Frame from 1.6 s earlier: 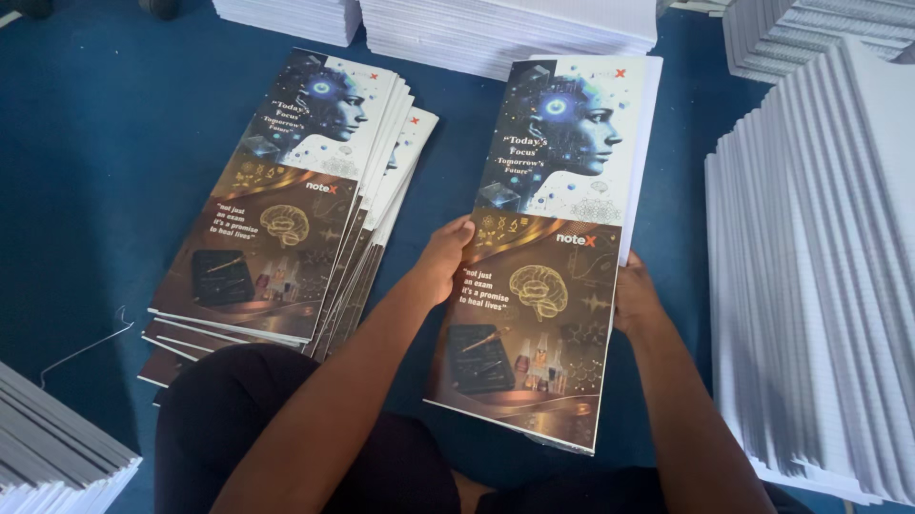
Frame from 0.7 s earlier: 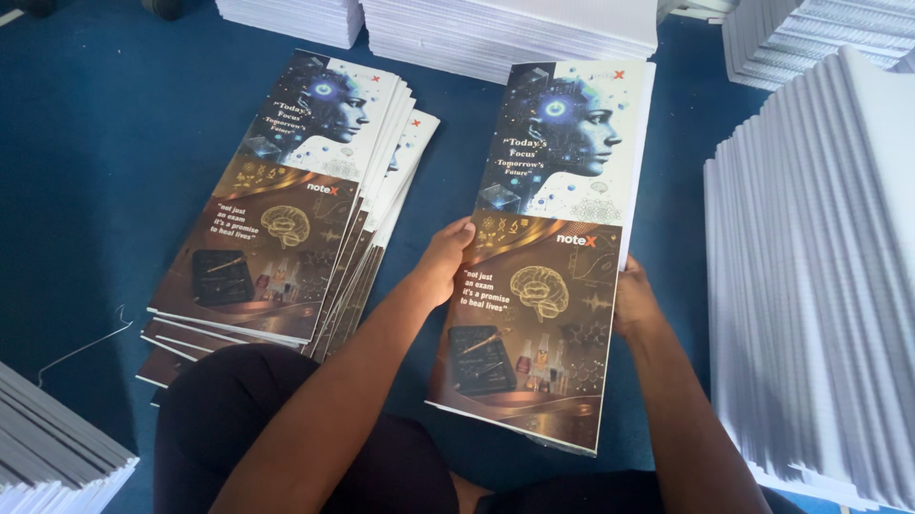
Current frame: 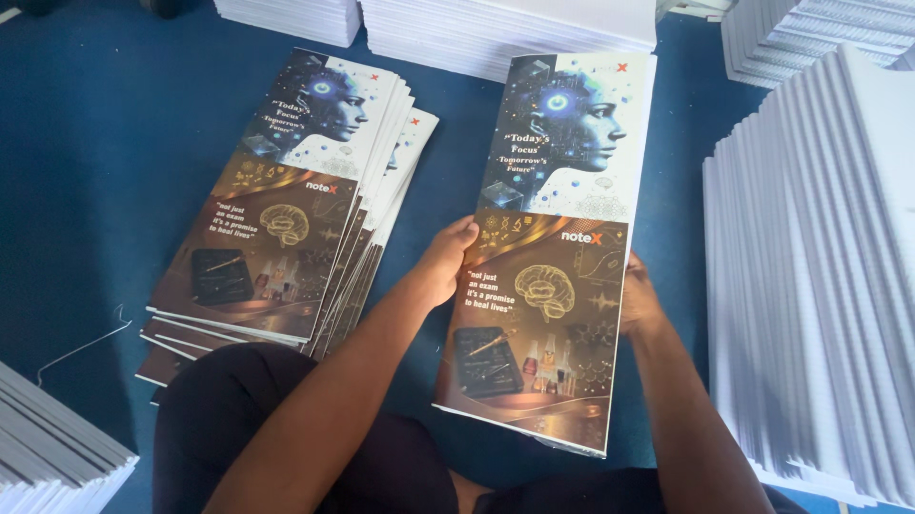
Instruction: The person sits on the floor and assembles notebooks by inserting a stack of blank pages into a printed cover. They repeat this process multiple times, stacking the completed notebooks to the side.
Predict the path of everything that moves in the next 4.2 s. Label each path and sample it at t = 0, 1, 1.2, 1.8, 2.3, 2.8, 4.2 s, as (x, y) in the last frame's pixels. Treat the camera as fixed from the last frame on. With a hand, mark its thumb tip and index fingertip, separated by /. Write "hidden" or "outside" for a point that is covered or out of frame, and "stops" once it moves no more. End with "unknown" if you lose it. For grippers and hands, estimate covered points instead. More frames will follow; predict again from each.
notebook with printed noteX cover: (550, 243) (549, 241) (551, 242) (547, 239) (561, 233) (559, 233) outside
left hand: (474, 224)/(488, 220) (487, 231)/(496, 231) (488, 229)/(500, 228) (488, 223)/(496, 226) (506, 225)/(511, 216) (502, 218)/(505, 208) outside
right hand: (597, 256)/(597, 246) (596, 259)/(591, 250) (599, 259)/(594, 250) (600, 262)/(601, 250) (640, 231)/(608, 239) (607, 236)/(611, 213) (116, 322)/(118, 228)

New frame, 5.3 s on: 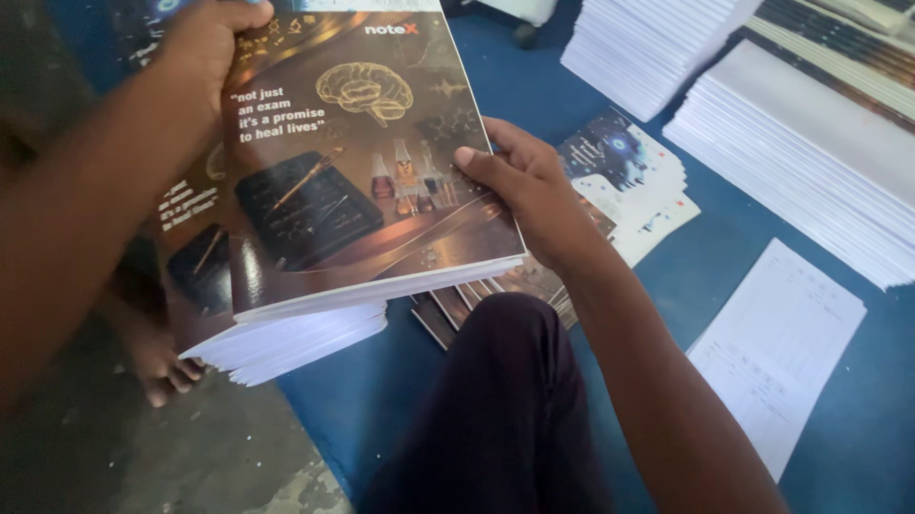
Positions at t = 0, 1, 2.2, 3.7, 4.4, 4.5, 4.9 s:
notebook with printed noteX cover: (340, 57) (261, 75) (261, 112) (256, 118) (223, 104) stops
left hand: (266, 5)/(274, 16) (166, 32)/(171, 41) (168, 83)/(163, 78) (171, 89)/(147, 52) (554, 44)/(549, 47) (602, 80)/(595, 85) (729, 243)/(724, 242)
right hand: (462, 152)/(448, 130) (342, 147)/(339, 132) (326, 185)/(333, 178) (342, 179)/(359, 142) (629, 222)/(622, 212) (652, 242)/(644, 239) (735, 347)/(740, 334)

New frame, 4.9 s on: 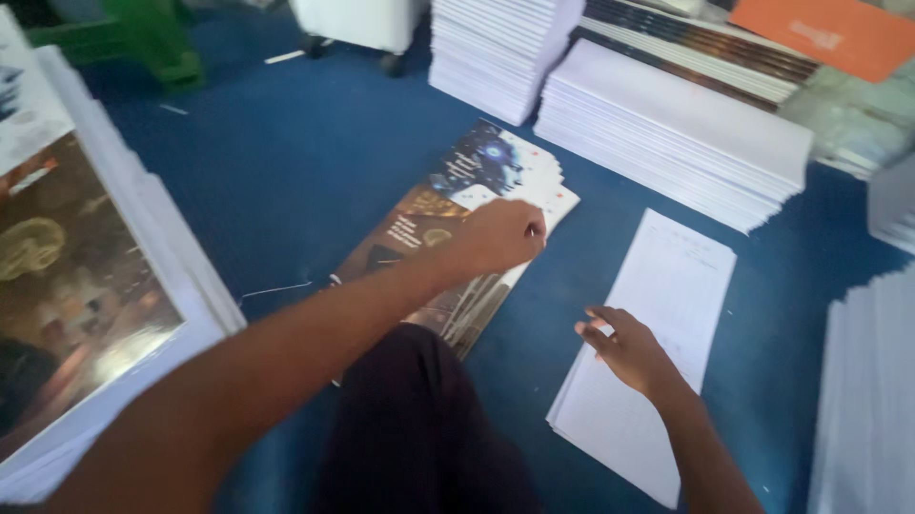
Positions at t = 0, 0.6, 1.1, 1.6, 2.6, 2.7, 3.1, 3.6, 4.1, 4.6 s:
folded white index sheet: (661, 326) (661, 326) (665, 341) (662, 338) (669, 331) (672, 332) (677, 331) (660, 313) (640, 323) (642, 322)
left hand: (535, 238)/(535, 238) (588, 344)/(582, 335) (579, 389)/(572, 372) (585, 387)/(582, 367) (584, 387)/(595, 373) (586, 391)/(595, 376) (645, 362)/(632, 370) (640, 343)/(625, 354) (589, 316)/(583, 316) (579, 302)/(570, 305)
right hand: (579, 327)/(589, 311) (686, 410)/(703, 417) (667, 431)/(708, 433) (668, 430)/(712, 427) (704, 399)/(699, 403) (709, 391)/(707, 396) (679, 365)/(674, 369) (647, 354)/(629, 359) (635, 386)/(673, 390) (637, 402)/(696, 402)

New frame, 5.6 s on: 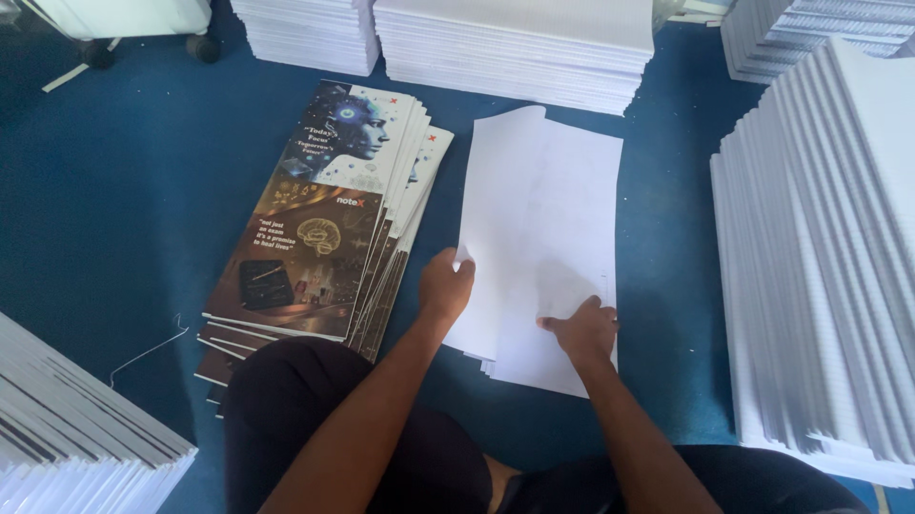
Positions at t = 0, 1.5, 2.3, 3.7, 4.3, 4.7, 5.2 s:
folded white index sheet: (532, 246) (556, 248) (554, 256) stops
left hand: (469, 259)/(464, 264) (454, 273)/(442, 267) (458, 284)/(439, 261) (470, 276)/(461, 258) stops
right hand: (538, 323)/(594, 308) (653, 304)/(668, 307) (651, 311)/(679, 308) (907, 277)/outside (866, 264)/outside outside outside

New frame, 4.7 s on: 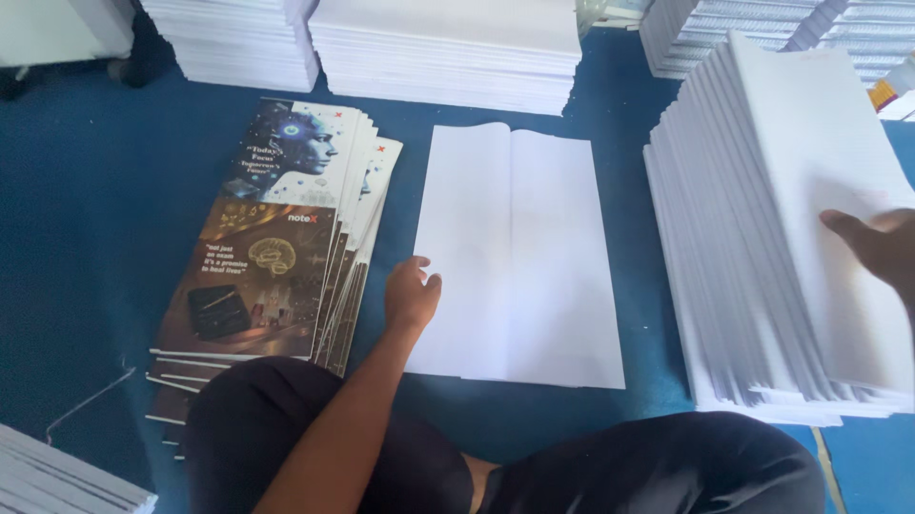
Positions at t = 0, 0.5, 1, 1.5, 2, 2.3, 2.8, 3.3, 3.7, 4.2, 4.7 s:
folded white index sheet: (512, 251) (514, 251) (515, 251) (516, 250) (513, 251) (506, 253) (472, 245) (471, 231) (479, 238) (532, 257) (535, 252)
bundle of ruled white pages: (836, 207) (839, 218) (820, 217) (799, 212) (785, 205) (668, 202) (555, 236) (545, 242) (548, 243) (578, 185) (593, 195)
left hand: (436, 275)/(427, 261) (433, 277)/(422, 263) (433, 297)/(393, 282) (427, 302)/(399, 282) (422, 288)/(408, 269) (413, 278)/(401, 256) (423, 262)/(420, 241) (440, 256)/(440, 244) (477, 250)/(481, 248) (491, 295)/(488, 284) (487, 300)/(482, 283)
right hand: (834, 215)/(872, 231) (840, 235)/(839, 224) (826, 225)/(826, 214) (818, 219)/(820, 209) (794, 199)/(800, 185) (699, 201)/(702, 185) (580, 236)/(587, 221) (568, 241)/(576, 229) (571, 240)/(577, 231) (571, 244)/(570, 246) (569, 251)/(573, 237)

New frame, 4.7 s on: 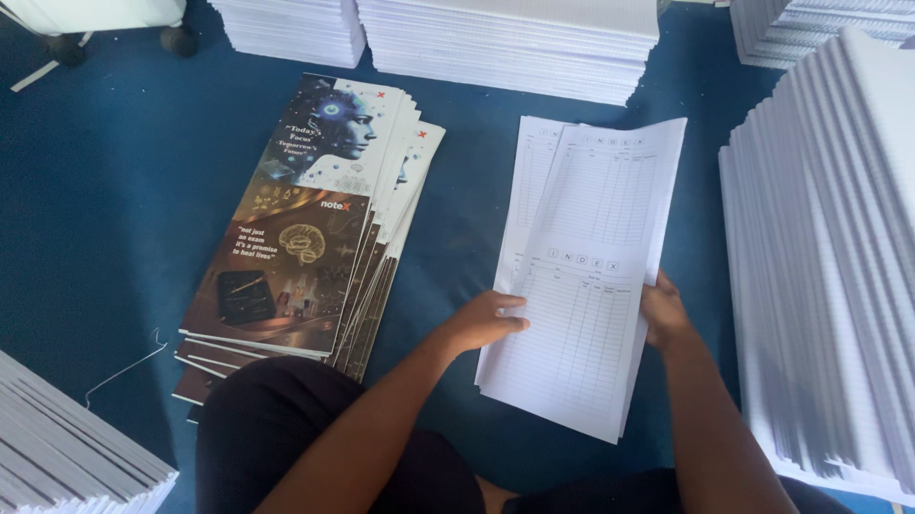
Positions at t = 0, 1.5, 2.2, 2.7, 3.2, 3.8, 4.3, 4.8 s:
folded white index sheet: (586, 274) (553, 258) stops
bundle of ruled white pages: (662, 214) (631, 232) (628, 232) (627, 233) hidden hidden hidden hidden
left hand: (525, 325)/(521, 302) (483, 251)/(504, 253) (484, 250)/(502, 251) (500, 254)/(511, 260) (505, 252)/(506, 252) (487, 241)/(503, 245) (504, 249)/(508, 253) (512, 258)/(513, 249)
right hand: (626, 277)/(632, 259) (600, 268)/(597, 241) (592, 270)/(598, 246) (592, 271)/(592, 246) (586, 266)/(587, 243) stops

